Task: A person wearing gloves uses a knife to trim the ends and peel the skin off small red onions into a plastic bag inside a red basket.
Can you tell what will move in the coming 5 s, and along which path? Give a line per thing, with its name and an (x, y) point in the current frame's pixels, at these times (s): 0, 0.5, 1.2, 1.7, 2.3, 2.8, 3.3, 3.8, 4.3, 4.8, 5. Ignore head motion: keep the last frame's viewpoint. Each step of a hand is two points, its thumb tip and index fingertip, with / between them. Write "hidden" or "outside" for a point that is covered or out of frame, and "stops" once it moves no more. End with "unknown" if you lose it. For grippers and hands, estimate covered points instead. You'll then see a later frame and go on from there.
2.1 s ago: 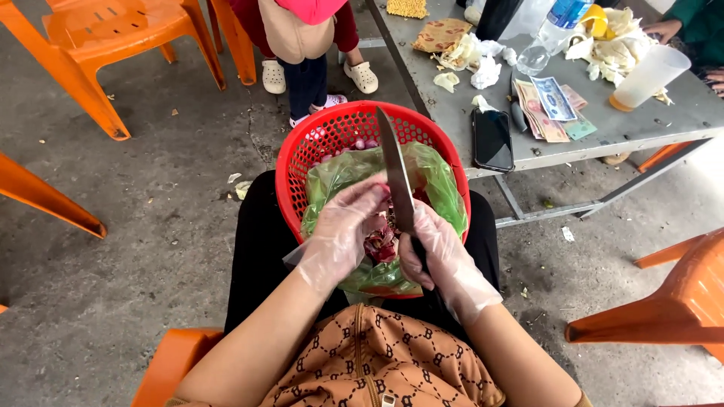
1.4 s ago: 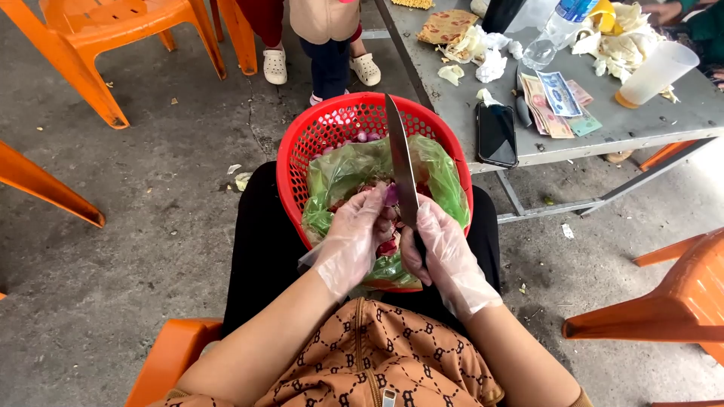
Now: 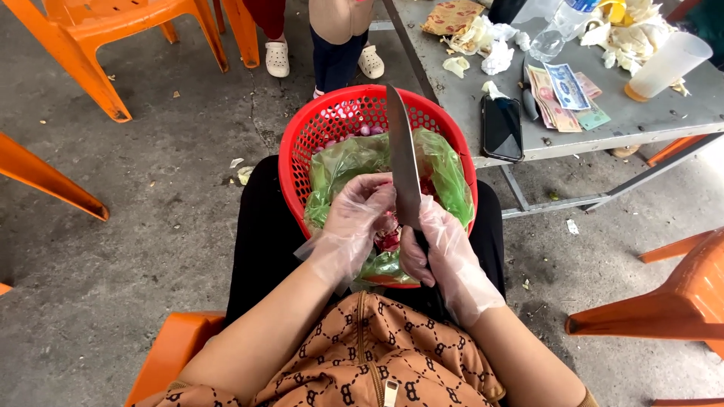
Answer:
kitchen knife with black handle: (408, 192) (433, 172) (417, 170) (440, 174) (496, 152) (524, 154) (536, 173) (528, 177) (533, 170) (526, 173) (525, 178)
small purple onion: (387, 194) (392, 203) (374, 206) (349, 122) (347, 129) stops
green plastic bag: (389, 206) (389, 206) (389, 206) (389, 206) (389, 206) (397, 207) (405, 214) (400, 212) stops
bunch of unpeeled red onions: hidden hidden hidden hidden hidden hidden (409, 161) (418, 172) (439, 134) (426, 173) (404, 191)
left hand: (397, 185)/(392, 179) (393, 200)/(392, 171) (383, 184)/(383, 172) (360, 108)/(361, 105) (375, 161)/(384, 160) (364, 221)/(400, 180) (422, 217)/(403, 164) (368, 177)/(365, 180) (401, 151)/(400, 144) (400, 167)/(399, 171) (385, 175)/(386, 177)
right hand: (421, 206)/(406, 233) (448, 179)/(438, 238) (428, 180)/(427, 209) (453, 170)/(447, 220) (463, 176)/(529, 138) (492, 186)/(514, 157) (503, 200)/(518, 169) (502, 197)/(516, 168) (506, 186)/(524, 159) (501, 194)/(521, 168) (501, 195)/(521, 171)

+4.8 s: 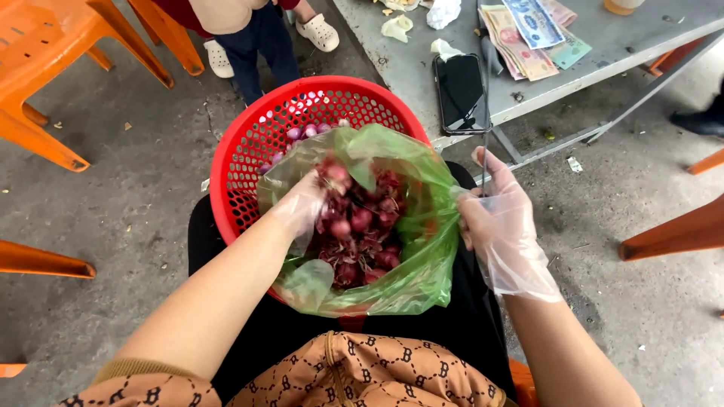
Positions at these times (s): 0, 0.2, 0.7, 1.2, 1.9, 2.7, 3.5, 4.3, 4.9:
kitchen knife with black handle: (484, 158) (485, 163) (454, 166) (457, 164) (379, 204) (361, 221) (330, 233) (335, 235) (341, 233)
bunch of unpeeled red onions: (348, 209) (343, 215) (316, 223) (243, 391) stops
left hand: (345, 177)/(344, 184) (338, 181)/(339, 185) (305, 217)/(316, 212) (333, 213)/(332, 207) (314, 219)/(310, 211) (344, 247)/(336, 224) (320, 226)/(307, 217) (312, 235)/(300, 213) (321, 242)/(309, 215)
right hand: (460, 192)/(479, 152) (461, 191)/(480, 154) (444, 205)/(462, 163) (445, 206)/(467, 162) (383, 185)/(344, 200) (364, 220)/(349, 214) (328, 226)/(319, 226) (336, 207)/(354, 260) (337, 214)/(344, 240)

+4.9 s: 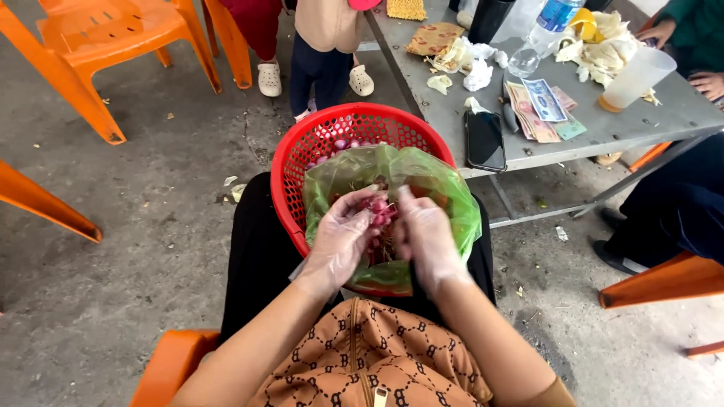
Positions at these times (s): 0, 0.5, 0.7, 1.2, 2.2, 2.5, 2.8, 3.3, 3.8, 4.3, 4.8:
kitchen knife with black handle: (400, 203) (402, 207) (395, 210) (395, 213) (408, 200) (401, 203) (395, 208) (384, 212) (389, 205) (381, 208) (382, 201)
left hand: (375, 213)/(370, 191) (368, 208)/(363, 181) (376, 211)/(371, 185) (362, 209)/(364, 188) (368, 207)/(380, 195) (370, 206)/(372, 188) (367, 202)/(370, 191) (367, 205)/(371, 190) (384, 209)/(383, 188) (385, 218)/(375, 190) (393, 213)/(392, 188)
right hand: (404, 186)/(399, 212) (412, 196)/(413, 263) (400, 208)/(380, 211) (400, 207)/(387, 223) (421, 200)/(407, 241) (406, 208)/(397, 195) (406, 205)/(389, 197) (397, 221)/(374, 212) (399, 217)/(384, 217) (389, 224)/(383, 224) (389, 221)/(379, 218)

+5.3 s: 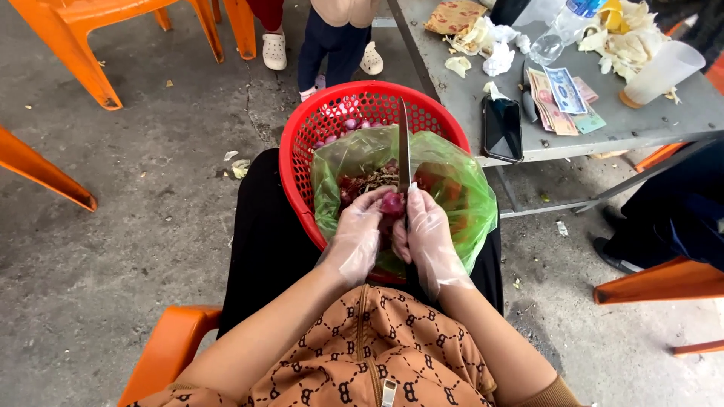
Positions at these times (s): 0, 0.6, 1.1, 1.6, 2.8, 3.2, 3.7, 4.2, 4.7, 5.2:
kitchen knife with black handle: (405, 183) (419, 186) (413, 195) (398, 198) (422, 200) (439, 197) (406, 197) (414, 203) (418, 194) (420, 187)
small red onion: (391, 203) (391, 195) (387, 192) (388, 191) (392, 192) (391, 187) (391, 191) (390, 188) (387, 190) (381, 193)
left hand: (389, 203)/(394, 184) (384, 186)/(390, 174) (383, 189)/(384, 181) (402, 194)/(393, 184) (408, 199)/(405, 181) (395, 196)/(399, 178) (405, 196)/(396, 177) (400, 187)/(395, 172) (391, 195)/(392, 172) (396, 195)/(392, 179)
right hand: (415, 190)/(398, 200) (427, 195)/(421, 185) (424, 206)/(403, 192) (409, 219)/(403, 191) (447, 187)/(443, 244) (457, 172)/(428, 238) (416, 214)/(403, 190) (428, 201)/(404, 193) (429, 196)/(412, 192) (430, 195)/(417, 187)

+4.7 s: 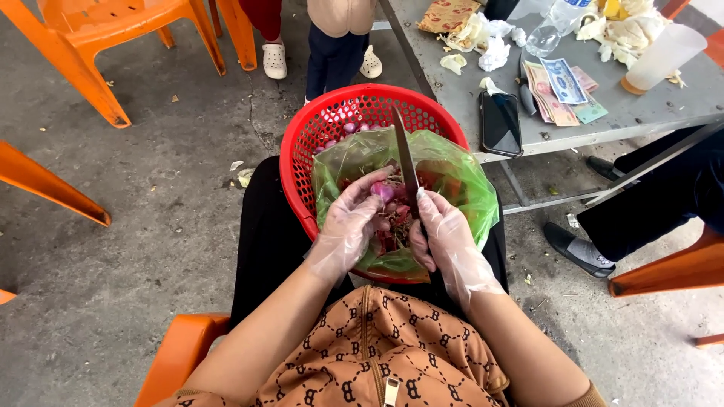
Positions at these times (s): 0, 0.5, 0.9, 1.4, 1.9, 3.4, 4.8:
kitchen knife with black handle: (413, 194) (415, 188) (431, 185) (391, 202) (389, 203) (390, 203) (417, 195)
left hand: (385, 196)/(386, 174) (390, 196)/(387, 181) (389, 200)/(386, 186) (388, 193)/(383, 187) (389, 196)/(387, 195) (400, 194)/(395, 188) (395, 192)/(389, 175)
right hand: (423, 196)/(407, 193) (424, 195)/(412, 187) (438, 193)/(424, 185) (404, 223)/(399, 191) (398, 226)/(396, 202) (395, 223)/(394, 189) (431, 203)/(410, 193)

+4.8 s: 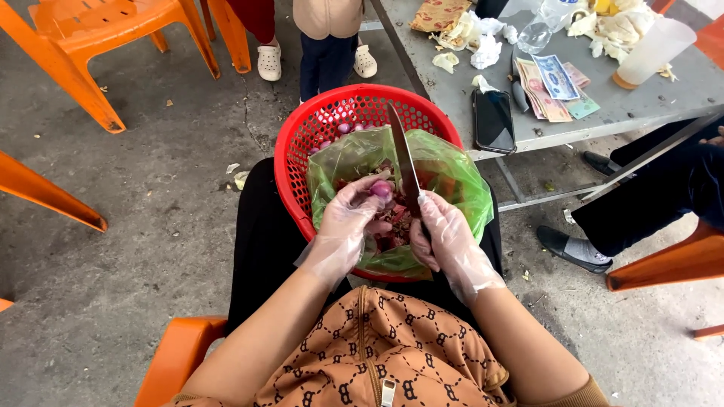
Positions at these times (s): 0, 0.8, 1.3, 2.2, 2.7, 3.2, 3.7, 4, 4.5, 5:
kitchen knife with black handle: (412, 194) (407, 195) (401, 198) (410, 194) (391, 206) (404, 195) (385, 204) (400, 197) (390, 206) (395, 198)
left hand: (390, 192)/(383, 175) (395, 199)/(389, 181) (400, 203)/(391, 178) (367, 188)/(372, 177) (376, 190)/(377, 179) (390, 191)/(393, 182) (388, 191)/(385, 181) (395, 194)/(389, 184) (388, 192)/(379, 187) (403, 204)/(395, 194)
right hand: (426, 201)/(405, 192) (416, 206)/(402, 188) (411, 213)/(397, 186) (420, 198)/(403, 187) (399, 220)/(390, 190) (414, 208)/(398, 190) (394, 224)/(388, 195) (404, 207)/(398, 187) (395, 229)/(396, 186) (402, 217)/(397, 205)

